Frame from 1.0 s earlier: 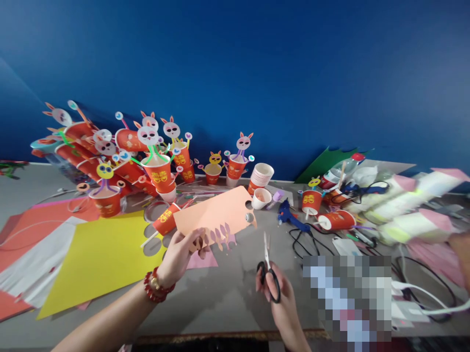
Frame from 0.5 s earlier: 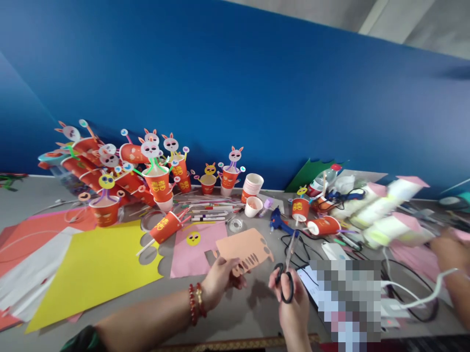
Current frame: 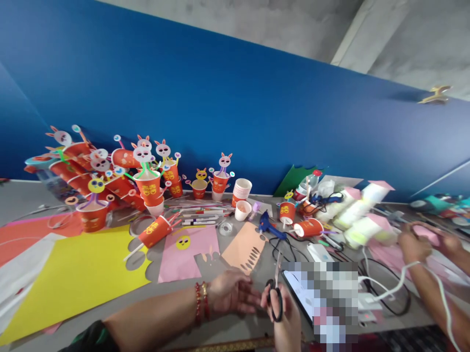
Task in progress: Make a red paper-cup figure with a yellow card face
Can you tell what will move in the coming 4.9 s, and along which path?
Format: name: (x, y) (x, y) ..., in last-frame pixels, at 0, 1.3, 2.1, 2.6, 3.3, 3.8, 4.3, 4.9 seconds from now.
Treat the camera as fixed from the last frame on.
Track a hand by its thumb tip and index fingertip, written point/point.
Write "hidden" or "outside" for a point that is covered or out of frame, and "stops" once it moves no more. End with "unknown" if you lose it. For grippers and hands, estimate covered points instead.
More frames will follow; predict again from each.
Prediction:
black-handled scissors: (275, 286) (249, 287) (248, 284) (248, 285) (232, 254) (220, 249) (221, 242) (222, 238)
small pink paper cut-out: hidden hidden hidden hidden (213, 256) (201, 259) (203, 256) (204, 238)
left hand: (255, 280)/(256, 287) (220, 257)/(220, 250) (211, 252)/(214, 250) (213, 250)/(214, 248) (202, 261)/(212, 260) (192, 258)/(199, 249) (201, 256)/(200, 258) (204, 236)/(201, 241)
right hand: (269, 287)/(269, 300) (244, 292)/(250, 309) (243, 289)/(249, 305) (243, 287)/(250, 307) (216, 258)/(220, 255) (205, 259)/(213, 251) (208, 253)/(212, 246) (212, 245)/(215, 248)

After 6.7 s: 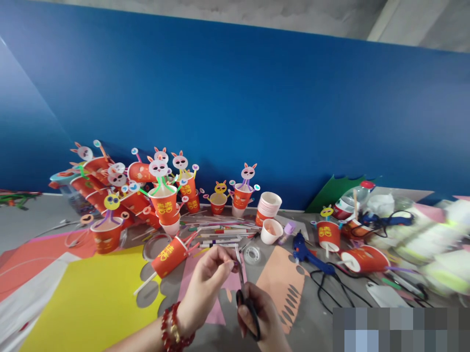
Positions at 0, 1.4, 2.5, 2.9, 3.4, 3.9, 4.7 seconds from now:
black-handled scissors: (244, 293) (255, 283) (244, 292) (244, 293) (244, 293) (244, 294) (256, 277)
small pink paper cut-out: (234, 265) (240, 276) (233, 267) (233, 266) (232, 267) (231, 267) hidden
left hand: (234, 258)/(230, 267) (239, 270)/(239, 277) (234, 268)/(231, 272) (234, 269)/(231, 272) (232, 270)/(230, 270) (229, 271)/(230, 270) (223, 272)/(225, 278)
right hand: (242, 306)/(244, 309) (240, 295)/(247, 295) (240, 308)/(245, 308) (240, 308)/(245, 309) (241, 310)/(246, 310) (240, 309)/(246, 309) (245, 283)/(253, 291)

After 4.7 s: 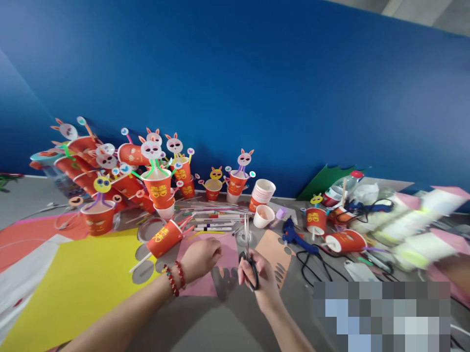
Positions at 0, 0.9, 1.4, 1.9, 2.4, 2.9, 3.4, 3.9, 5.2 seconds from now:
black-handled scissors: (248, 255) (246, 258) (244, 256) (256, 257) (261, 256) (244, 260) (236, 267) (236, 268) hidden
small pink paper cut-out: hidden hidden hidden (238, 263) (237, 261) (233, 247) (229, 244) (229, 244) (237, 263)
left hand: (217, 252)/(218, 257) (221, 269)/(224, 273) (225, 257)/(227, 260) (231, 271)/(243, 269) (231, 260)/(237, 258) (231, 245)/(227, 249) (228, 240)/(224, 246) (227, 240)/(223, 245) (234, 265)/(233, 267)
right hand: (237, 261)/(244, 268) (234, 264)/(243, 268) (233, 263)/(242, 267) (239, 266)/(243, 258) (240, 264)/(245, 260) (233, 272)/(237, 272) (232, 281)/(234, 282) (231, 282)/(236, 283) unknown

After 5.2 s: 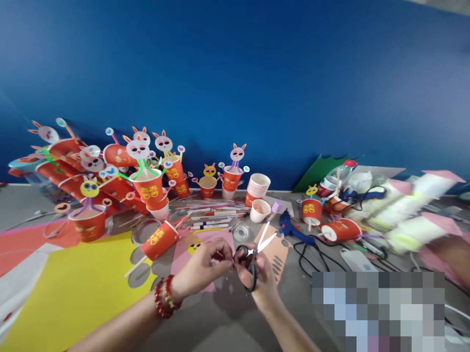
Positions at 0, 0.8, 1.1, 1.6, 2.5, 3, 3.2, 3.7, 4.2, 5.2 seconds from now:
black-handled scissors: hidden (232, 263) (231, 264) (229, 263) (231, 263) (230, 263) (242, 255) (254, 254) (257, 250) (249, 264)
small pink paper cut-out: (233, 260) (224, 250) (223, 249) (221, 249) (221, 247) (220, 246) (224, 250) (232, 262) (232, 258) hidden
left hand: (230, 262)/(228, 265) (225, 248)/(221, 250) (222, 251)/(220, 251) (220, 252)/(219, 251) (218, 247)/(219, 247) (217, 246)/(218, 247) (221, 251)/(221, 252) (230, 265)/(232, 259) (228, 254)/(226, 258) (208, 249)/(210, 254)

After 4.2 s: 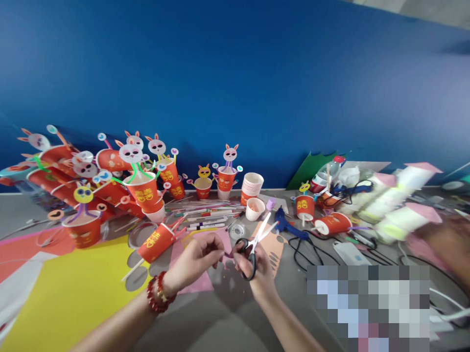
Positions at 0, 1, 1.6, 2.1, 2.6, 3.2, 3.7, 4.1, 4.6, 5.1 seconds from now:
black-handled scissors: (252, 246) (246, 262) (249, 266) (249, 269) stops
round yellow card face: hidden hidden hidden (194, 246) (196, 248) (201, 252) (221, 306) (221, 290) (224, 261) (218, 250)
white and purple glue stick: (278, 205) (278, 205) (278, 205) (278, 205) (278, 205) (278, 205) (278, 205) (278, 205) (277, 208) (259, 256)
purple glue stick cap: (270, 204) (270, 204) (270, 204) (270, 204) (270, 204) (270, 204) (270, 204) (270, 204) (271, 205) (246, 232)
left hand: (223, 252)/(222, 255) (205, 249)/(207, 253) (210, 240)/(216, 241) (192, 254)/(195, 246) (193, 247)/(196, 246) (186, 252)/(187, 260) (192, 308)/(212, 310) (214, 294)/(227, 280) (220, 263)/(234, 261) (216, 245)/(227, 250)
right hand: (233, 250)/(238, 250) (252, 267)/(256, 267) (255, 280)/(261, 276) (254, 266)/(264, 275) (255, 264)/(265, 275) (261, 261)/(270, 272) (230, 293)/(229, 295) (231, 287)/(227, 288) (270, 205)/(276, 204) (256, 228)/(245, 237)

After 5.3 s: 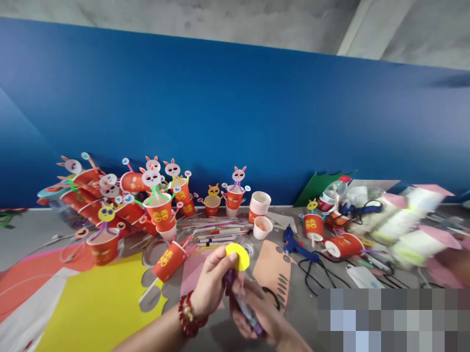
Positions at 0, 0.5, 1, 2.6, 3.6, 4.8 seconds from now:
round yellow card face: (237, 257) (237, 219) (272, 252) (219, 291) (228, 290) (230, 290)
white and purple glue stick: (248, 312) (272, 312) (283, 306) (257, 328) (246, 318) (247, 308)
purple glue stick cap: (230, 280) hidden hidden (242, 255) stops
left hand: (234, 250)/(238, 260) (235, 218)/(235, 225) (273, 251)/(270, 261) (216, 296)/(223, 295) (222, 305)/(236, 290) (223, 305)/(235, 289)
right hand: (238, 283)/(228, 289) (264, 293)/(259, 299) (282, 301)/(273, 285) (251, 322)/(251, 325) (234, 311)/(231, 304) (237, 294)/(235, 296)

